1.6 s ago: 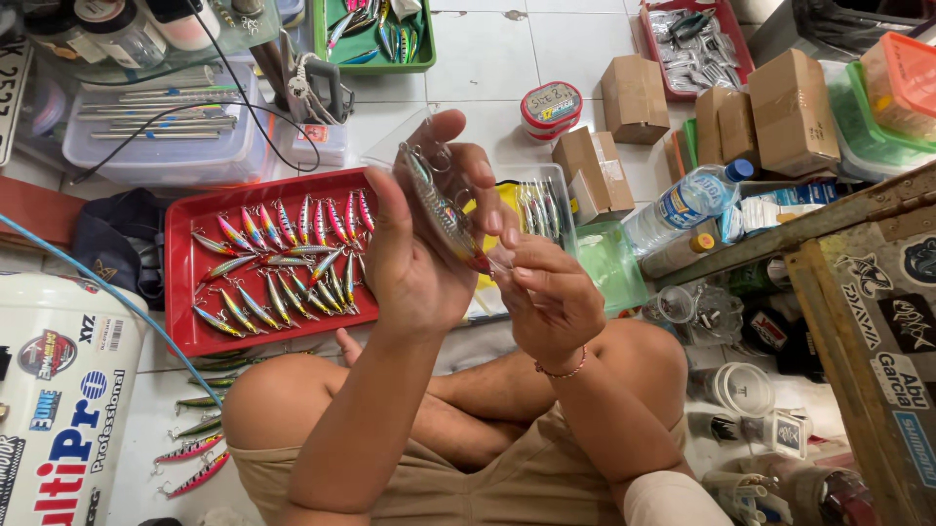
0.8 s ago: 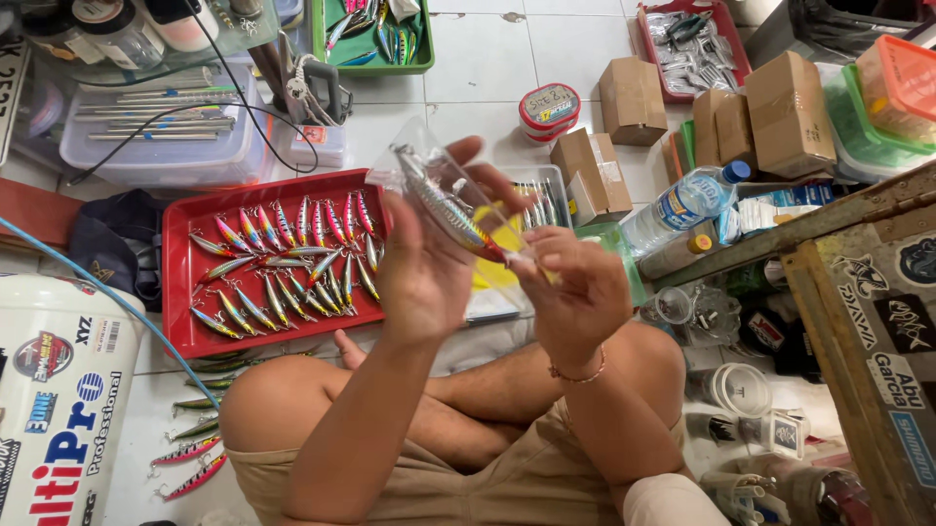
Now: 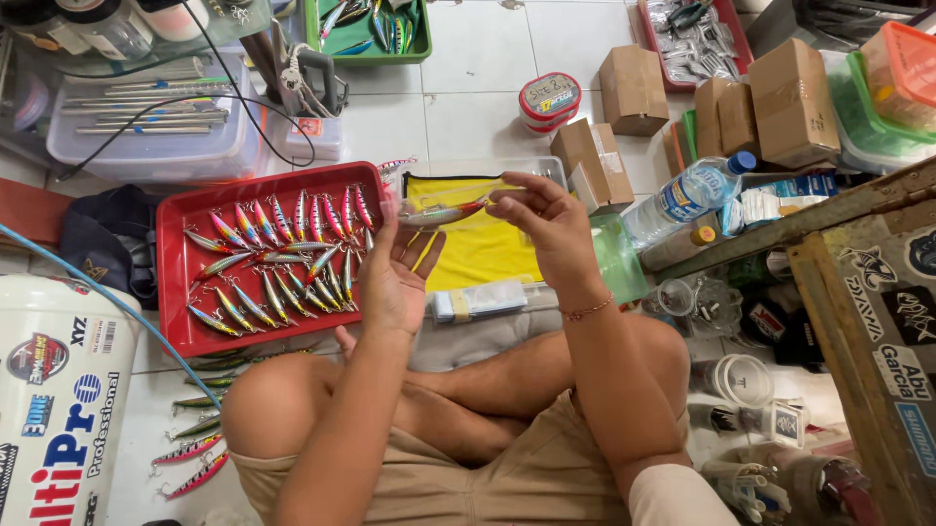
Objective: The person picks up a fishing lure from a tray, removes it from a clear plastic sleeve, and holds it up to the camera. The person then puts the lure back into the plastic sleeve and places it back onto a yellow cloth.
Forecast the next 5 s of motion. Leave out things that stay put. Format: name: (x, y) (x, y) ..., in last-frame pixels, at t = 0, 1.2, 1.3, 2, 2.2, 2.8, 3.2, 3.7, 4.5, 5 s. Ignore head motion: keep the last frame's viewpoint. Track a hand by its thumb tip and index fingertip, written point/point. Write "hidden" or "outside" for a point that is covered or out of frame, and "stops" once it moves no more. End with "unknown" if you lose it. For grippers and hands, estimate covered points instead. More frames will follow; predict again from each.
silver red-headed lure packed in a clear sleeve: (442, 213) (500, 199) (510, 208) (492, 203) stops
clear plastic sleeve: hidden hidden hidden hidden hidden (475, 230) (450, 204) (467, 252) (514, 261) (441, 209)
banded stack of plastic sleeves: (480, 301) (480, 301) (491, 293) (491, 286) (493, 280) (472, 300) stops
left hand: (389, 213)/(404, 208) (438, 245)/(453, 249) (493, 281)/(476, 264) (493, 297)/(484, 272) (493, 293)/(483, 262) (480, 238)/(472, 212) (433, 217)/(464, 194) (457, 244)/(498, 237) (496, 279)/(505, 266) (404, 241)/(403, 220)
right hand: (499, 207)/(505, 175) (516, 176)/(513, 175) (513, 188)/(512, 185) (491, 256)/(490, 249) (503, 264)/(508, 255) (488, 226)/(486, 217) (455, 205)/(450, 169) (478, 237)/(485, 234) (498, 279)/(504, 275) (534, 155)/(524, 163)

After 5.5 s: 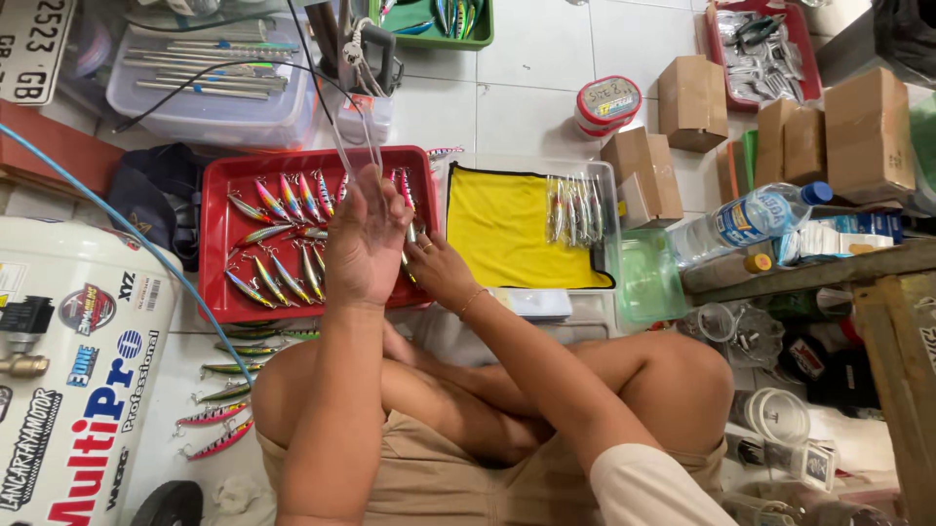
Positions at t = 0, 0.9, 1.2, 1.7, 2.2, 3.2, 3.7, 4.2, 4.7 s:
silver fishing lure with red head: (411, 234) hidden hidden (423, 244) (422, 236) (589, 138) (749, 249) (723, 292) (704, 286)
clear plastic sleeve: (360, 152) (371, 149) (370, 146) (366, 145) (368, 146) (444, 170) (555, 262) (556, 275) (558, 278)
left hand: (352, 191)/(375, 168) (355, 184)/(385, 167) (356, 182)/(387, 170) (353, 180)/(384, 163) (356, 180)/(385, 166) (429, 188)/(447, 177) (530, 276)/(547, 268) (534, 294)/(545, 285) (535, 294)/(554, 289)
right hand: (414, 264)/(410, 264) (415, 255)/(415, 263) (421, 239)/(414, 231) (421, 233)/(413, 221) (429, 227)/(428, 220) (600, 126)/(601, 112) (718, 206)/(689, 163) (694, 251)/(676, 206) (686, 254)/(685, 214)

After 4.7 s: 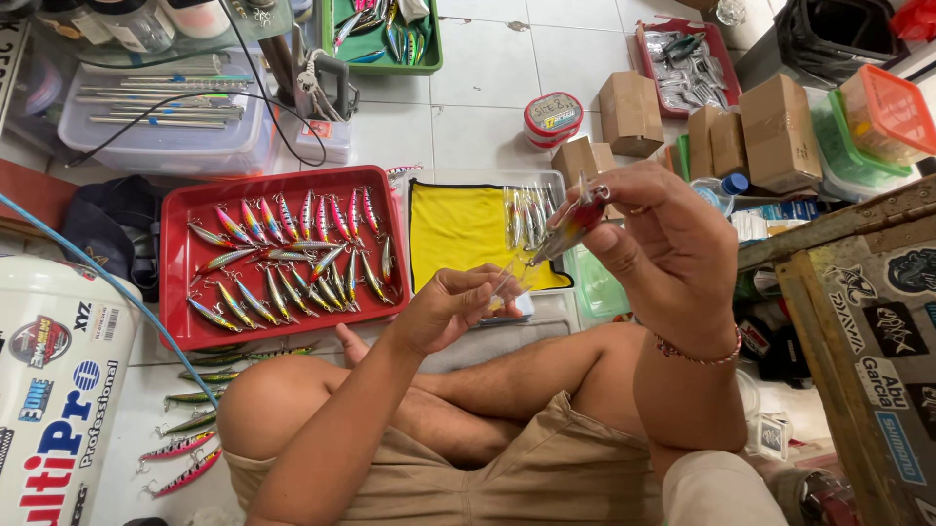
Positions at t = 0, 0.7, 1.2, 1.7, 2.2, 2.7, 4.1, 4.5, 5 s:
silver fishing lure with red head: (566, 232) (561, 234) (567, 225) (570, 218) (570, 225) (552, 226) (545, 214) (542, 218) (537, 219)
clear plastic sleeve: (509, 275) (509, 272) (510, 270) (508, 271) (510, 271) (519, 273) (495, 250) stops
left hand: (489, 291)/(506, 286) (488, 289)/(503, 286) (485, 289)/(500, 289) (487, 289)/(502, 288) (485, 291)/(501, 293) (487, 292)/(510, 282) (470, 268)/(508, 259) stops
right hand: (596, 231)/(594, 198) (589, 233)/(585, 199) (597, 217)/(597, 186) (607, 212)/(604, 178) (605, 224)/(599, 184) (575, 228)/(564, 192) (579, 207)/(560, 182) (575, 205)/(559, 180) (564, 204)/(544, 182)

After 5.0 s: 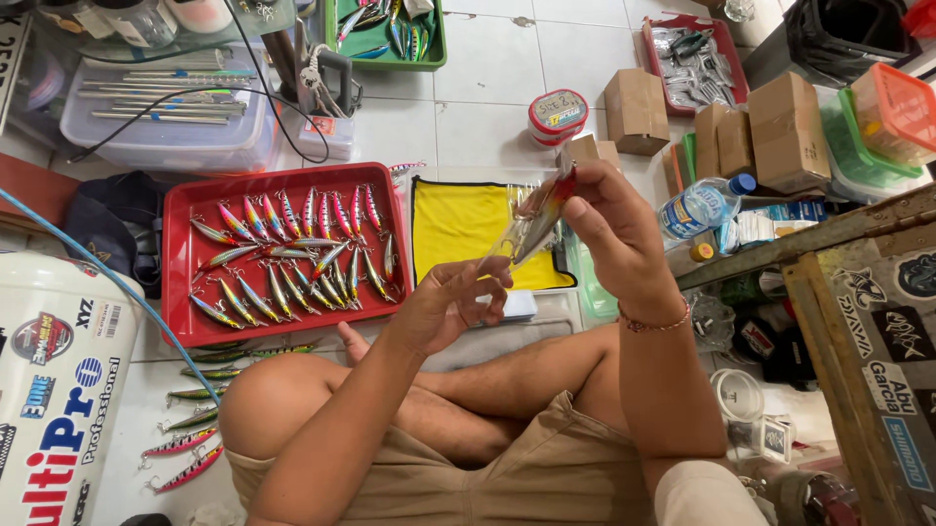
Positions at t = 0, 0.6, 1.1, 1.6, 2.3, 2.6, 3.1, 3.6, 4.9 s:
silver fishing lure with red head: (543, 221) (546, 224) (535, 214) (523, 228) (517, 206) (451, 237) (438, 255) stops
clear plastic sleeve: (500, 251) (502, 249) (496, 243) (500, 259) (485, 210) (414, 229) (407, 240) (406, 230) (418, 232)
left hand: (471, 268)/(505, 261) (471, 262)/(504, 266) (465, 262)/(494, 250) (471, 263)/(505, 264) (425, 255)/(386, 174) (342, 217)/(318, 181) (349, 213)/(342, 186) (335, 213)/(329, 169) (366, 210)/(362, 175)
right hand: (570, 206)/(551, 184) (584, 210)/(562, 190) (556, 206)/(559, 186) (536, 210)/(535, 194) (566, 186)/(570, 182) (505, 244)/(485, 221) (495, 271)/(496, 255) (487, 282)/(496, 273) (487, 283)/(485, 266)

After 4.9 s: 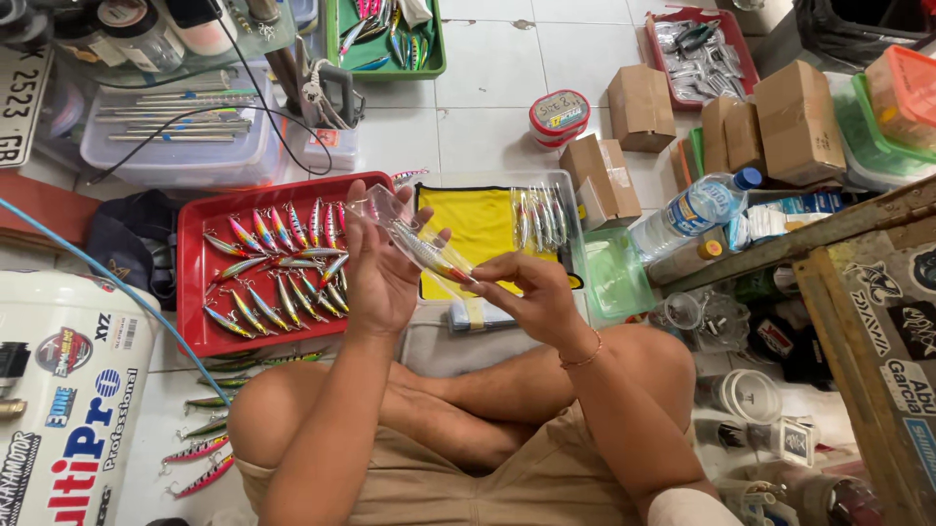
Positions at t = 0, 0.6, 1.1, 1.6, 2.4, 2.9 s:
clear plastic sleeve: (411, 241) (413, 247) (412, 251) (411, 258) (411, 261) (418, 261)
left hand: (358, 221)/(355, 187) (357, 224)/(356, 193) (357, 227)/(360, 202) (354, 232)/(362, 211) (361, 219)/(378, 197) (350, 230)/(360, 190)
right hand: (481, 289)/(478, 272) (478, 292)/(476, 279) (475, 293)/(470, 273) (468, 303)/(468, 291) (464, 298)/(467, 292) (474, 298)/(474, 282)

